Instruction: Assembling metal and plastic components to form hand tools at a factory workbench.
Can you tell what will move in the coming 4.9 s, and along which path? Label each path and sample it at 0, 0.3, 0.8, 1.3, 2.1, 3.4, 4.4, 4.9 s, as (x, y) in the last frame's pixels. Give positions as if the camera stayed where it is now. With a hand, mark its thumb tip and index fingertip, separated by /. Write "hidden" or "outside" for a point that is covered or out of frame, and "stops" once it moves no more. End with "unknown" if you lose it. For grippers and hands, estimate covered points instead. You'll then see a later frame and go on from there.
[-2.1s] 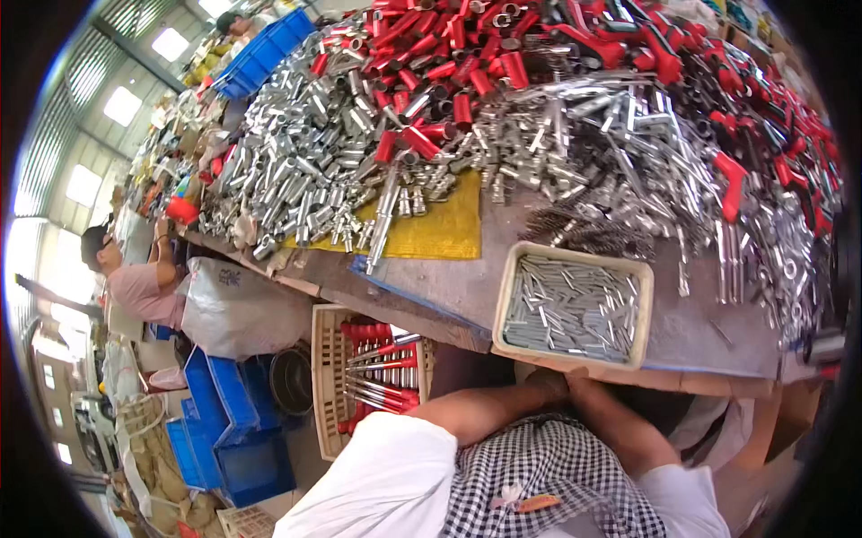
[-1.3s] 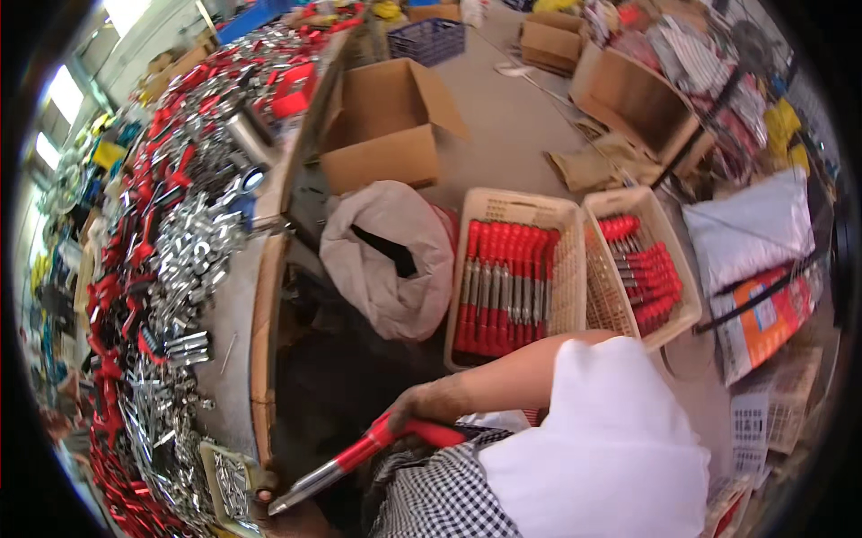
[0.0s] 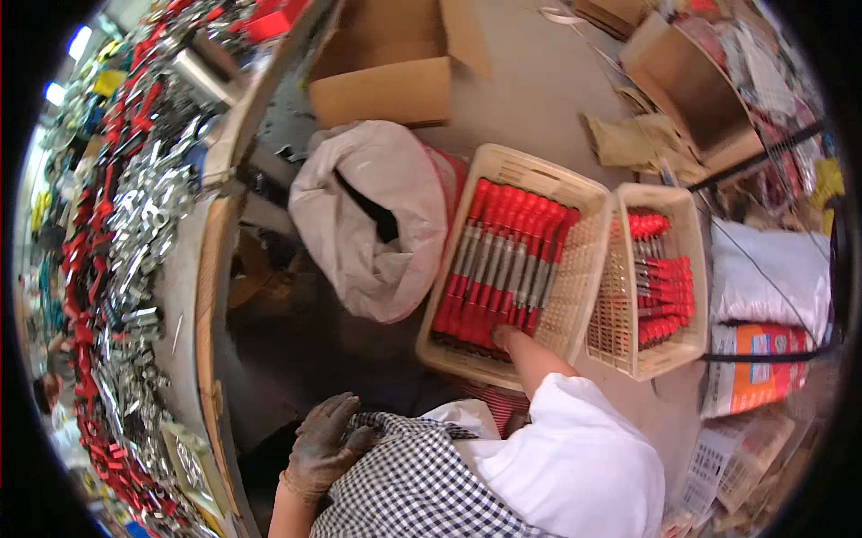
steel inner cylinder assembly: hidden hidden hidden hidden (186, 334) (170, 411) (168, 395) (199, 465)
left hand: (370, 435)/(352, 403) (374, 427)/(363, 391) (292, 455)/(281, 424) (215, 492)/(215, 484) (210, 507)/(207, 503) (170, 440)/(134, 412) (149, 450)/(153, 445) (201, 483)/(195, 468)
right hand: (493, 348)/(494, 347) (522, 315)/(519, 305) (253, 346)/(236, 339) (157, 306)/(160, 297) (194, 346)/(187, 342) (171, 427)/(162, 401) (185, 413)/(179, 396) (200, 451)/(183, 447)

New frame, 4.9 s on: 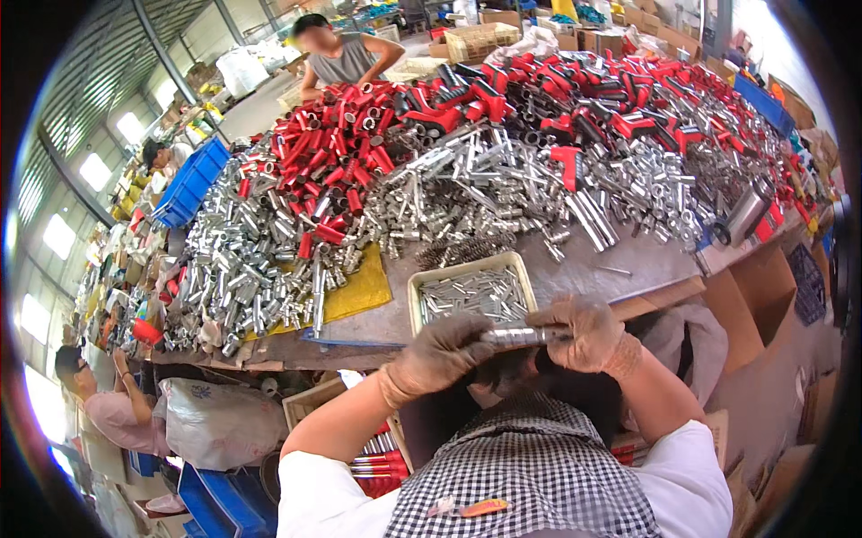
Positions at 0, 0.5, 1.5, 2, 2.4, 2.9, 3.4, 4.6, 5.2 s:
steel inner cylinder assembly: (521, 336) (522, 340) (558, 309) (532, 361) (548, 357) (540, 376) hidden hidden hidden
slotted steel barrel tube: hidden hidden (375, 214) (452, 350) (452, 349) (502, 371) (539, 343) (527, 396) (513, 417)
left hand: (486, 339)/(492, 323) (500, 348)/(510, 324) (350, 225)/(368, 225) (416, 329)/(431, 333) (420, 354)/(430, 334) (491, 349)/(504, 359) (474, 294)/(475, 278) (520, 404)/(512, 393) (511, 434)/(505, 404)
right hand: (553, 341)/(534, 313) (538, 339)/(530, 338) (567, 331)/(568, 304) (548, 373)/(538, 345) (563, 371)/(564, 347) (528, 395)/(522, 340) (547, 365)/(552, 345) (530, 412)/(532, 378) (524, 429)/(514, 395)

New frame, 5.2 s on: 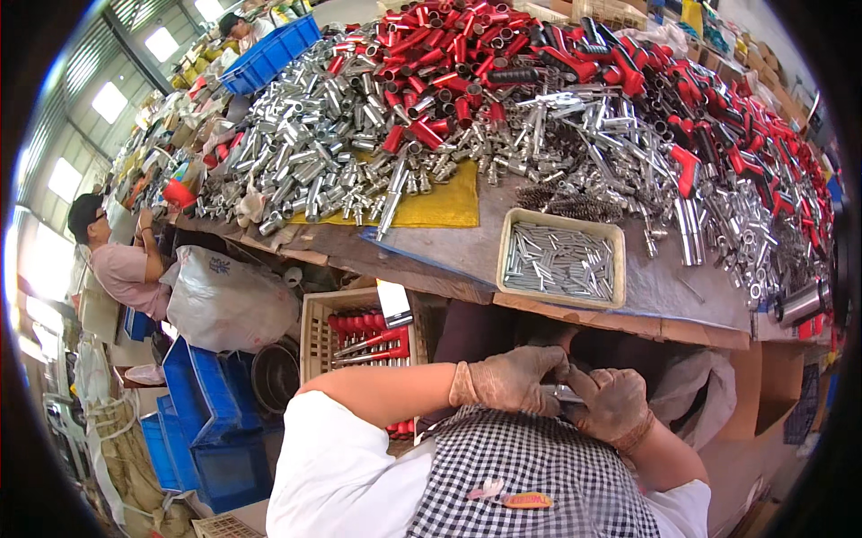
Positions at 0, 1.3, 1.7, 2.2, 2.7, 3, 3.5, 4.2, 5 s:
slotted steel barrel tube: (563, 393) (625, 296) (682, 248) (672, 249) (674, 251) (675, 252) (670, 252) (675, 256) (680, 257)
left hand: (557, 410)/(560, 375) (421, 310)/(401, 288) (426, 310)/(401, 284) (423, 309)/(400, 285) (420, 315)/(395, 294) (421, 318)/(400, 297) (412, 303)/(389, 281) (400, 186)/(374, 177) (462, 197)/(419, 124)
right hand: (565, 408)/(572, 370) (632, 333)/(636, 304) (678, 280)/(676, 273) (668, 281)/(667, 277) (665, 282)/(672, 270) (666, 284)/(673, 271) (664, 284)/(673, 270) (664, 283)/(666, 280) (673, 294)/(667, 283)

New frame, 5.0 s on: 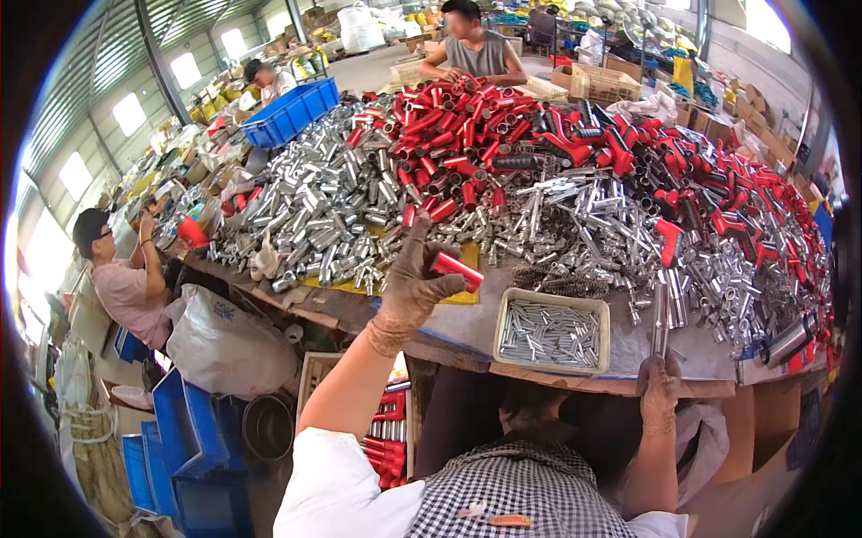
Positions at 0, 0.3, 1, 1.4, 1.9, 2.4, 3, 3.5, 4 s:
slotted steel barrel tube: (660, 323) (582, 378) (537, 404) (499, 433) (488, 425) hidden hidden hidden (505, 444)
red cylindrical sleeve: (458, 272) (491, 299) (528, 358) (509, 377) (510, 375) (539, 396) (543, 369) (548, 368) (560, 447)
red pistol-grip handle: (669, 239) (669, 239) (669, 239) (669, 239) (669, 239) (669, 239) (660, 227) (685, 293) (642, 418)
left hand: (463, 282)/(428, 213) (493, 307)/(479, 247) (530, 384)/(545, 349) (502, 392)/(524, 389) (520, 401)/(522, 390) (545, 412)/(551, 388) (558, 381)/(549, 368) (556, 386)/(546, 367) (537, 472)/(540, 461)
right hand: (653, 357)/(649, 347) (592, 410)/(578, 395) (546, 415)/(516, 409) (593, 333)/(598, 315) (635, 276)/(640, 274) (570, 401)/(564, 385) (643, 250)/(662, 223) (702, 276)/(680, 262) (611, 449)/(601, 442)

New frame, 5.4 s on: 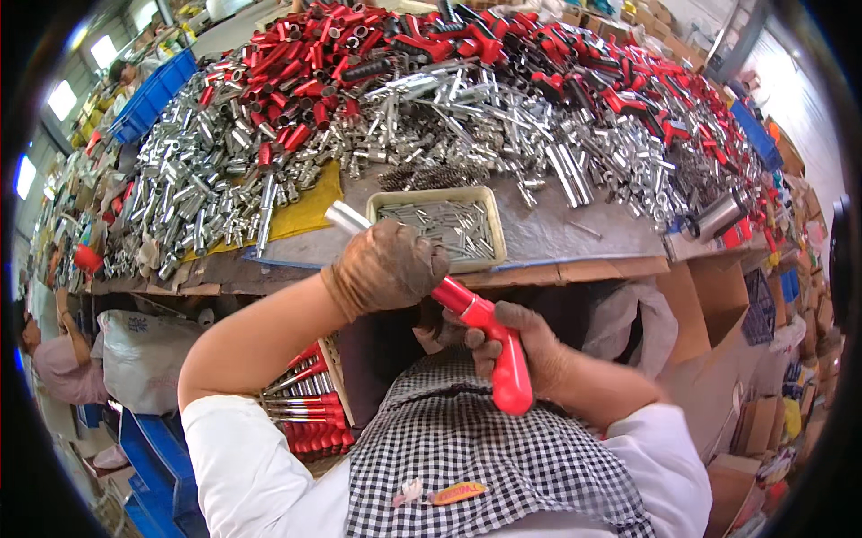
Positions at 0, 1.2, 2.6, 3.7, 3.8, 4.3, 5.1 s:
slotted steel barrel tube: (374, 239) (421, 349) (442, 325) (477, 324) (472, 323) (458, 313) (453, 353)
red cylindrical sleeve: (448, 292) (468, 341) hidden hidden hidden hidden hidden
red pistol-grip handle: (505, 350) (530, 312) (391, 368) hidden hidden hidden hidden
small steel nozzle: hidden hidden hidden (495, 310) (488, 309) (475, 298) (494, 311)
left hand: (419, 275)/(425, 256) (441, 350)/(433, 339) (426, 367)/(445, 355) (504, 329)/(499, 326) (500, 329)/(494, 314) (483, 329)/(483, 305) (485, 366)/(482, 343)
right hand: (495, 316)/(454, 324) (517, 339)/(499, 314) (484, 268)/(492, 228) (511, 250)/(493, 217) (502, 184)/(501, 175) (512, 193)/(515, 184) (488, 361)/(506, 313)

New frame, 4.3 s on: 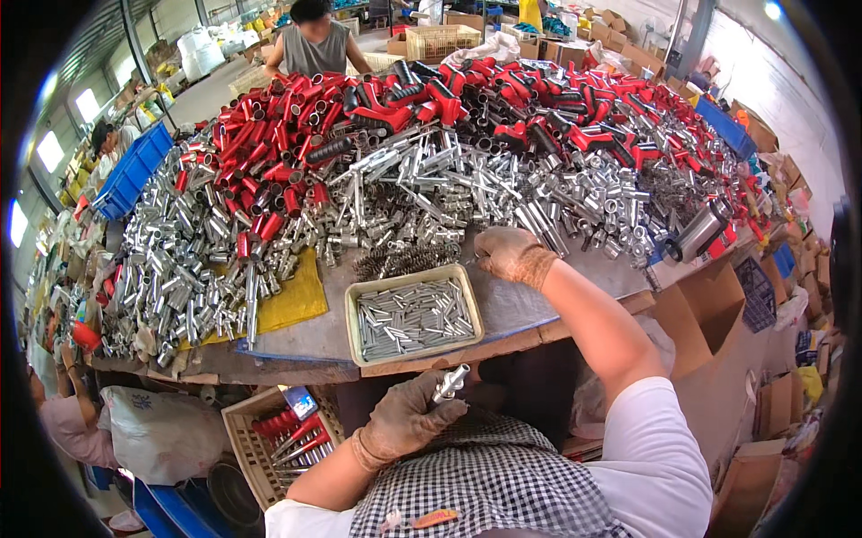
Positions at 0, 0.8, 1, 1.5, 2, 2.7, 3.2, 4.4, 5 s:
slotted steel barrel tube: (439, 395) (440, 431) (432, 426) (437, 433) (436, 428) (406, 402) (457, 386) hidden hidden
red pistol-grip handle: hidden hidden hidden hidden hidden hidden (509, 406) hidden (461, 407)
small steel nozzle: (454, 379) (473, 390) (478, 393) (491, 408) (484, 406) (426, 370) hidden hidden hidden
steel end cap sleeve: hidden (467, 413) (456, 408) (467, 419) (461, 417) (418, 385) hidden hidden hidden
left hand: (464, 408)/(463, 383) (470, 441)/(468, 417) (461, 439)/(465, 412) (467, 448)/(467, 418) (466, 442)/(468, 415) (423, 412)/(423, 398) (480, 390)/(492, 387) (458, 409)/(456, 397) (437, 404)/(445, 390)
right hand: (483, 261)/(485, 250) (473, 437)/(486, 388) (454, 447)/(427, 367) (475, 413)/(453, 360) (474, 420)/(446, 371) (476, 405)/(465, 360) (503, 407)/(497, 403) (390, 356)/(393, 340) (465, 420)/(455, 405)

